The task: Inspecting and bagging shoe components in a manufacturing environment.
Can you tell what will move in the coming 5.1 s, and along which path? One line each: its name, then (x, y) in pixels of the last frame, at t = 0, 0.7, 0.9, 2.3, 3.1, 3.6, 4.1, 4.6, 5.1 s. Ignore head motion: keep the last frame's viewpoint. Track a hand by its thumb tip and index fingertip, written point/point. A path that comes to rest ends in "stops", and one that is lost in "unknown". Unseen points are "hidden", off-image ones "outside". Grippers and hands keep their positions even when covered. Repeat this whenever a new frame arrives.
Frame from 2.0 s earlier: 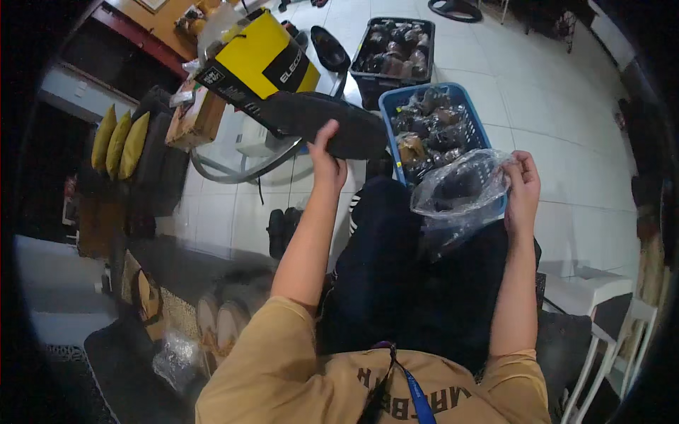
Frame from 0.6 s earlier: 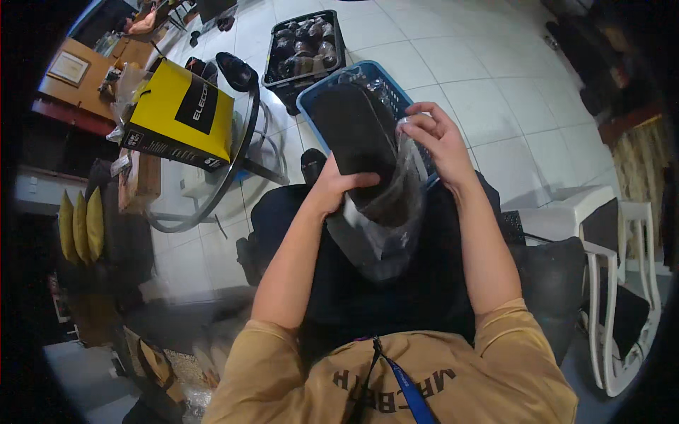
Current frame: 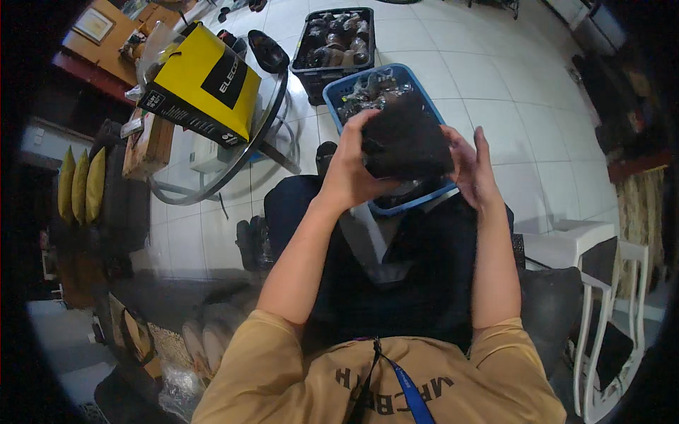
pair of black slippers: (405, 140) (407, 163) (393, 151) (404, 117) (385, 149) (390, 133) (351, 115) (392, 126) (431, 133)
clear plastic bag: (372, 171) (334, 130) (327, 124) (369, 75) (357, 109) (379, 102) (328, 83) (389, 108) (406, 111)
left hand: (400, 175)/(375, 110) (388, 175)/(421, 140) (367, 136)/(357, 102) (374, 127)/(364, 118) (383, 129)/(379, 125) (352, 121)/(340, 118) (364, 129)/(365, 118) (394, 170)/(388, 134) (371, 167)/(369, 140)
right hand: (475, 126)/(434, 127) (444, 161)/(422, 151) (428, 161)/(414, 150) (450, 132)/(424, 123) (386, 151)/(388, 130) (420, 139)/(420, 121) (410, 139)/(404, 129) (406, 165)/(400, 141) (396, 174)/(407, 139)

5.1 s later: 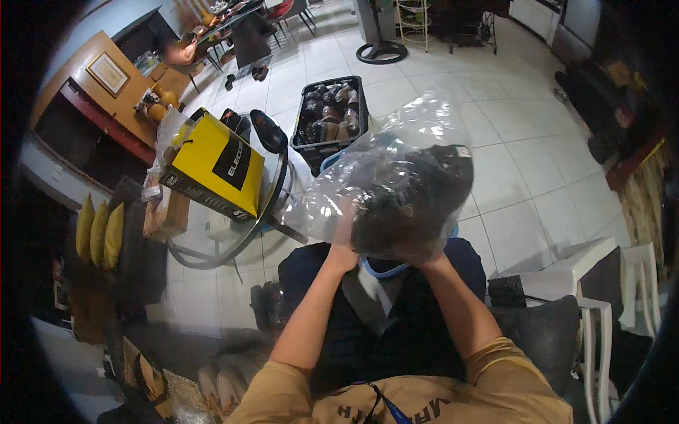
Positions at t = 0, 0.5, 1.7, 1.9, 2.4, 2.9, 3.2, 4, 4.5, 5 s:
pair of black slippers: (412, 201) (377, 197) (351, 214) (341, 211) (339, 209) (365, 204) (377, 210) (388, 198) (414, 197) (394, 200)
clear plastic bag: (387, 185) (378, 184) (353, 208) (343, 212) (340, 210) (366, 205) (378, 211) (385, 198) (397, 200) (396, 193)
left hand: (363, 238)/(359, 214) (368, 248)/(377, 233) (355, 228)/(362, 220) (335, 207)/(350, 201) (335, 211)/(347, 204) (366, 226)/(362, 205) (366, 215)/(364, 194) (348, 213)/(351, 203) (332, 199)/(337, 201) (360, 206)/(366, 199)
right hand: (382, 244)/(388, 212) (379, 247)/(387, 212) (389, 214)/(390, 188) (397, 212)/(382, 205) (431, 176)/(403, 177) (390, 227)/(382, 197) (403, 194)/(389, 193) (411, 203)/(395, 196) (439, 186)/(419, 179) (386, 207)/(408, 184)

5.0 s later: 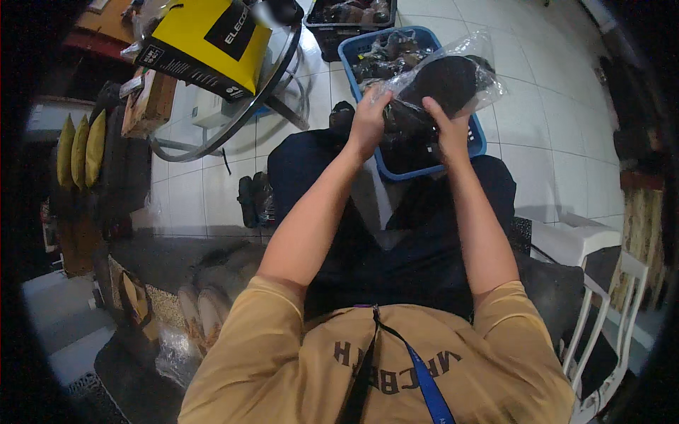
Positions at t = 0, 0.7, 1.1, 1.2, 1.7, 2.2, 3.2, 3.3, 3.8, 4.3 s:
pair of black slippers: (435, 93) (420, 126) (403, 149) (409, 157) (415, 142) (407, 139) (399, 148) stops
clear plastic bag: (437, 87) (422, 120) (406, 142) (409, 155) (416, 138) (408, 136) (398, 145) stops
left hand: (388, 91)/(395, 86) (409, 117)/(416, 125) (413, 117)/(411, 116) (423, 136)/(422, 128) (419, 150)/(417, 137) (414, 160)/(411, 138) (402, 117)/(397, 106) (423, 123)/(413, 115) (431, 104)/(430, 86) (366, 76)/(351, 65)
right hand: (425, 98)/(452, 82) (412, 127)/(451, 109) (397, 163)/(421, 130) (402, 167)/(418, 140) (432, 138)/(438, 129) (435, 100)/(443, 96) (431, 111)/(443, 96) (429, 109)/(439, 91) (436, 92)/(433, 79) (440, 109)/(439, 102)

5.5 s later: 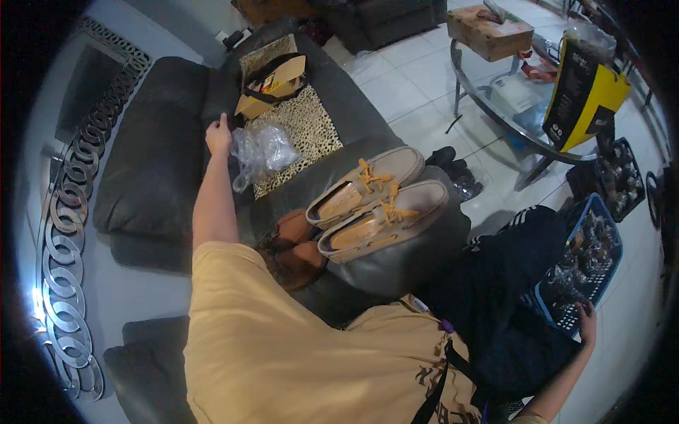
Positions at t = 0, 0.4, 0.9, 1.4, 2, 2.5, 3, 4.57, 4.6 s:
crumpled clear plastic bag: (259, 153) (259, 153) (230, 171) (256, 168) (240, 159) (214, 118) outside (594, 264) (593, 263)
left hand: (228, 115)/(223, 124) (223, 168)/(222, 172) (249, 165)/(245, 165) (234, 163)/(233, 167) (199, 145)/(197, 147) (194, 86)/(190, 78) outside (590, 247)/(603, 237) (593, 243)/(602, 234)
right hand: (579, 305)/(580, 300) (579, 304)/(579, 298) (578, 303)/(578, 298) (580, 309)/(581, 303) (575, 303)/(576, 298) (575, 303)/(577, 296) (581, 294)/(586, 286) (609, 268)/(609, 269) (607, 267)/(609, 271)

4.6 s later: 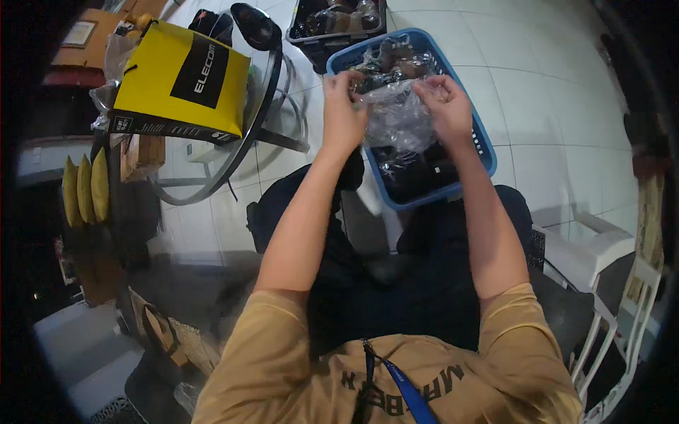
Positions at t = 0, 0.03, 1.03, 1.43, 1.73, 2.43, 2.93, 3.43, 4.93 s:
crumpled clear plastic bag: (398, 114) (395, 116) (378, 74) (393, 112) (399, 143) (389, 130) (374, 111) (366, 129) (377, 170)
pair of black slippers: (437, 172) (437, 172) (437, 172) (437, 172) (437, 172) (437, 172) (437, 172) (427, 158) (420, 403)
left hand: (375, 110)/(370, 83) (371, 104)/(364, 83) (364, 99)/(363, 90) (378, 110)/(368, 93) (384, 127)/(377, 96) (366, 121)/(370, 113) (344, 79)/(335, 77) (346, 80)/(338, 75) (376, 122)/(367, 119)
right hand: (413, 89)/(419, 84) (409, 95)/(422, 84) (430, 98)/(432, 79) (408, 112)/(422, 82) (396, 119)/(405, 101) (415, 150)/(415, 137) (444, 169)/(473, 134) (436, 175)/(458, 144) (437, 276)/(469, 206)

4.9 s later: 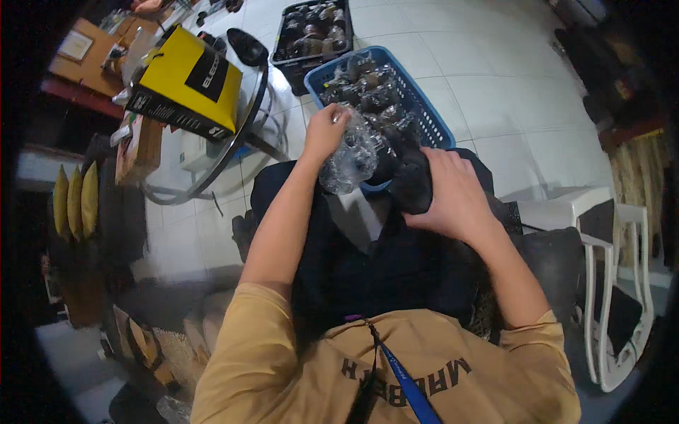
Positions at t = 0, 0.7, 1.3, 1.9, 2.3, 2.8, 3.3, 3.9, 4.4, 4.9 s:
crumpled clear plastic bag: (352, 154) (351, 138) (350, 99) (375, 99) (389, 101) (409, 97) (403, 105) (366, 115) (343, 134) (377, 149)
pair of black slippers: (412, 178) (239, 149) (396, 190) (415, 131) (411, 121) (414, 112) (409, 131) (374, 146) (364, 157) (380, 131)
left hand: (348, 111)/(341, 112) (362, 84)/(341, 85) (398, 145)/(397, 137) (339, 114)/(328, 105) (344, 120)/(332, 108) (357, 116)/(354, 106) (375, 125)/(369, 117) (334, 110)/(337, 114) (310, 131)/(317, 133) (333, 124)/(338, 128)
right hand: (415, 215)/(428, 145) (438, 215)/(432, 119) (373, 159)/(386, 117) (386, 145)/(398, 110) (423, 134)/(399, 129) (432, 124)/(408, 124) (395, 127)/(400, 126) (381, 139)/(373, 149) (378, 147)/(376, 154) (406, 134)/(401, 125)

